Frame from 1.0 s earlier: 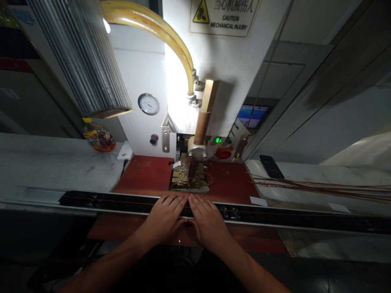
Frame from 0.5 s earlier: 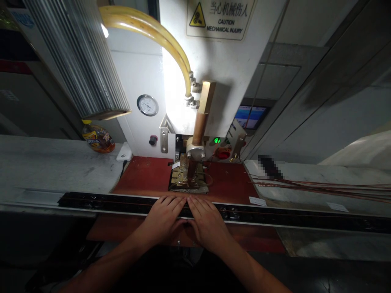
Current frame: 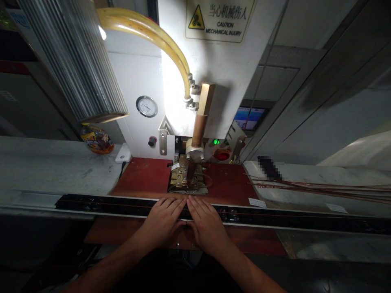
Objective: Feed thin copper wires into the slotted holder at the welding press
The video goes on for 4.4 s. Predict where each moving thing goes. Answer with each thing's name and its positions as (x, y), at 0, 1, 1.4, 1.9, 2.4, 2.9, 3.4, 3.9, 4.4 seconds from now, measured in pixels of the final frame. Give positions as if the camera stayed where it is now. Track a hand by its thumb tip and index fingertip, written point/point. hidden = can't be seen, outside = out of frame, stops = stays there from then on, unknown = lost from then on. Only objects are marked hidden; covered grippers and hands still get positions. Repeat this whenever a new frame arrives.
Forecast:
long black slotted holder: (224, 214) (225, 213) (222, 214) (217, 213) stops
left hand: (185, 221)/(188, 203) (184, 222)/(187, 202) (179, 221)/(182, 202) (167, 219)/(171, 201) (174, 219)/(178, 200) (179, 220)/(182, 200) (183, 222)/(186, 201) stops

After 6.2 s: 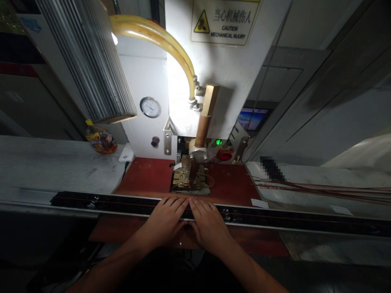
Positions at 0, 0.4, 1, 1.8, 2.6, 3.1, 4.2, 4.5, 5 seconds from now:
long black slotted holder: (219, 212) (218, 213) (211, 212) (210, 213) (210, 212) (209, 212) (210, 213) (210, 213) (205, 212)
left hand: (187, 220)/(192, 203) (187, 222)/(190, 200) (174, 221)/(178, 201) (187, 220)/(190, 200) (187, 219)/(190, 202) (186, 220)/(190, 203) (187, 220)/(190, 204) (187, 221)/(188, 203) (180, 222)/(182, 203)

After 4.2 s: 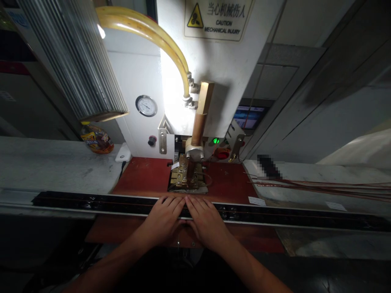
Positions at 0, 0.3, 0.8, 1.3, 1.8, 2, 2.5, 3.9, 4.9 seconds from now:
long black slotted holder: (208, 212) (208, 211) (202, 211) (201, 210) (201, 210) (200, 210) (199, 210) (198, 209) (191, 208)
left hand: (185, 219)/(188, 203) (185, 221)/(186, 203) (177, 221)/(180, 202) (172, 219)/(176, 202) (184, 219)/(187, 199) (184, 217)/(187, 198) (184, 217)/(187, 199) (184, 217)/(187, 200) (175, 217)/(177, 201)

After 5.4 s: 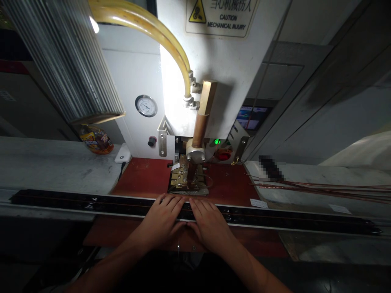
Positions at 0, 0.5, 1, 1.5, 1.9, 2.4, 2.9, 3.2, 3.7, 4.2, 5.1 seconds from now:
long black slotted holder: (193, 212) (192, 212) (190, 211) (192, 212) (193, 212) (183, 210) (183, 211) (180, 212) (179, 211) (181, 211) (183, 212)
left hand: (186, 220)/(187, 201) (190, 226)/(190, 204) (188, 223)/(189, 202) (189, 223)/(188, 202) (188, 221)/(189, 200) (188, 220)/(189, 202) (187, 223)/(188, 202) (182, 223)/(183, 202) (177, 223)/(179, 203) (186, 222)/(188, 201) (188, 221)/(190, 202)

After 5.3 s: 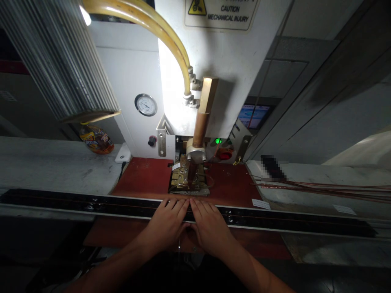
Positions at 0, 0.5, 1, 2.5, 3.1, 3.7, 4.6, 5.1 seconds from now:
long black slotted holder: (185, 212) (188, 213) (187, 213) (175, 212) stops
left hand: (188, 222)/(190, 203) (189, 222)/(191, 203) (189, 222)/(191, 203) (177, 223)/(178, 204) (182, 223)/(182, 201) (189, 222)/(190, 202) stops

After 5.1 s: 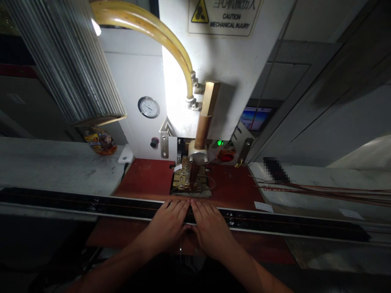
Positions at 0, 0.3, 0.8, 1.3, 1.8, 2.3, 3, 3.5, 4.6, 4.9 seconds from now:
long black slotted holder: (178, 213) (179, 213) (179, 213) (177, 213) (168, 212) (167, 212) (168, 211) (168, 212) (162, 211) (159, 210)
left hand: (191, 224)/(192, 204) (191, 223)/(192, 204) (189, 226)/(191, 205) (184, 225)/(186, 205) (172, 223)/(175, 204) (187, 225)/(189, 204) (188, 224)/(189, 204) (188, 223)/(190, 204) (185, 223)/(187, 206) (179, 224)/(180, 207)

